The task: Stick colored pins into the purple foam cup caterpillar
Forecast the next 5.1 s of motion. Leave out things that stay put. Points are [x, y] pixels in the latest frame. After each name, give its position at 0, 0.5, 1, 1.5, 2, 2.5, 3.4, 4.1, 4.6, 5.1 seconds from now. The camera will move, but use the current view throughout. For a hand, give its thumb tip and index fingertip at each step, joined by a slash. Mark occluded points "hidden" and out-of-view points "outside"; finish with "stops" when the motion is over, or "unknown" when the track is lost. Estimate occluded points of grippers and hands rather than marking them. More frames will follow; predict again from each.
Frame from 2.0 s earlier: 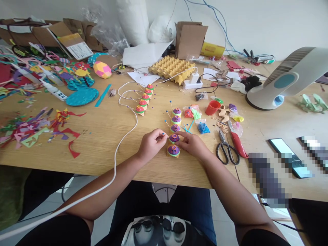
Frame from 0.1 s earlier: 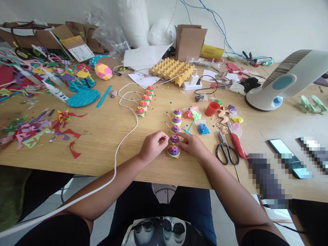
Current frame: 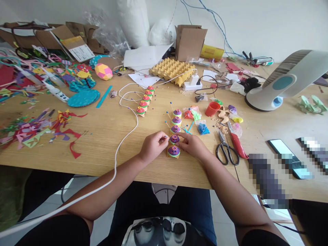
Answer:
left hand: [167, 139]/[167, 140] [167, 140]/[168, 141] [167, 138]/[168, 139] [164, 139]/[166, 136] [167, 139]/[167, 140] [165, 138]/[166, 138] [167, 136]/[166, 137] stops

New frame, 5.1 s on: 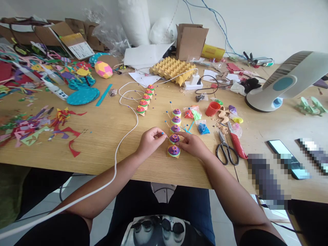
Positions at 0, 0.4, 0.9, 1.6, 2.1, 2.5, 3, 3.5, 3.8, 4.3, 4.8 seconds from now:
left hand: [166, 135]/[164, 136] [161, 137]/[160, 128] [166, 139]/[165, 138] [167, 137]/[167, 137] [168, 137]/[167, 138] [168, 138]/[167, 135] [166, 138]/[166, 135] stops

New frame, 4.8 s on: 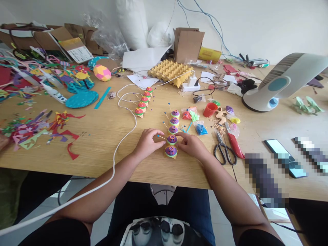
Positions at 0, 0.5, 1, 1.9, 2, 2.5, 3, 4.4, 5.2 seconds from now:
purple foam cup caterpillar: [173, 134] [173, 133] [173, 130] [173, 128] [172, 127] stops
toothpick pin with blue bead head: [162, 137] [162, 136] [161, 129] stops
wooden toothpick: hidden hidden hidden hidden hidden hidden hidden [200, 119] [173, 146]
left hand: [164, 141]/[163, 135] [164, 141]/[163, 135] [153, 137]/[152, 129] [169, 148]/[171, 137] [169, 147]/[171, 136] [169, 152]/[171, 146] [169, 154]/[170, 151] [168, 151]/[169, 149] [169, 146]/[169, 144]
right hand: [177, 145]/[174, 136] [178, 143]/[174, 135] [178, 140]/[177, 133] [179, 139]/[180, 141] [179, 139]/[180, 141] [180, 135]/[181, 138] [219, 106]/[218, 105] [199, 114]/[200, 117] [175, 146]/[176, 148]

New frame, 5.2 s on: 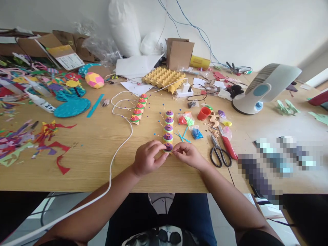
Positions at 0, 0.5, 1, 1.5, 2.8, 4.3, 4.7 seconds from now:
small bag of blue beads: [197, 134] [197, 134] [197, 134] [198, 132] [173, 154] [171, 153] [174, 154]
left hand: [166, 153]/[166, 150] [168, 156]/[167, 156] [170, 164]/[169, 165] [169, 163]/[168, 162] [166, 154]/[166, 157] [168, 156]/[169, 157] [166, 155]/[172, 153]
right hand: [172, 153]/[173, 153] [171, 153]/[171, 154] [208, 128]/[206, 122] [195, 133]/[199, 130] [165, 161]/[165, 146] [168, 155]/[167, 146] [169, 157]/[165, 146]

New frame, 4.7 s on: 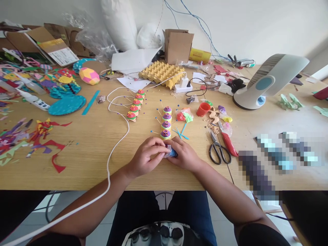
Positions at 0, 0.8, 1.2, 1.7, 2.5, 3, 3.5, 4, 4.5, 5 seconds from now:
small bag of blue beads: [171, 152] [171, 152] [170, 153] [170, 149] [174, 143] [187, 140] [194, 133] [199, 135] stops
wooden toothpick: hidden hidden hidden hidden hidden hidden hidden [178, 135] [181, 133] [177, 125]
left hand: [163, 152]/[169, 151] [165, 153]/[167, 150] [167, 154]/[167, 150] [163, 150]/[163, 151] [163, 157]/[169, 150] [165, 155]/[169, 149] [160, 146]/[162, 144] [149, 136]/[154, 141] [151, 137]/[155, 139] [161, 123]/[166, 125]
right hand: [166, 155]/[163, 143] [167, 160]/[162, 141] [166, 157]/[161, 139] [165, 157]/[163, 141] [170, 147]/[171, 139] [180, 138]/[179, 141] [192, 129]/[190, 124] [185, 135]/[178, 132] [186, 134]/[179, 131] [184, 126]/[177, 124]

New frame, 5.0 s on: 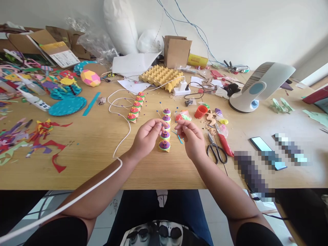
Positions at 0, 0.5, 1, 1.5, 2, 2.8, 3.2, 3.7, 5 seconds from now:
wooden toothpick: [176, 126] [172, 129] [173, 130] [170, 134] stops
left hand: [161, 124]/[166, 126] [158, 125]/[166, 127] [167, 133]/[168, 132] [168, 135]/[170, 132] [170, 137]/[169, 128] [169, 137]/[171, 135] [163, 131]/[164, 130] [168, 138]/[173, 133] [168, 137]/[169, 133]
right hand: [182, 126]/[177, 125] [176, 130]/[173, 129] [177, 130]/[177, 133] [171, 134]/[171, 136] [171, 134]/[171, 137] [171, 136]/[170, 138] [172, 134]/[171, 136] stops

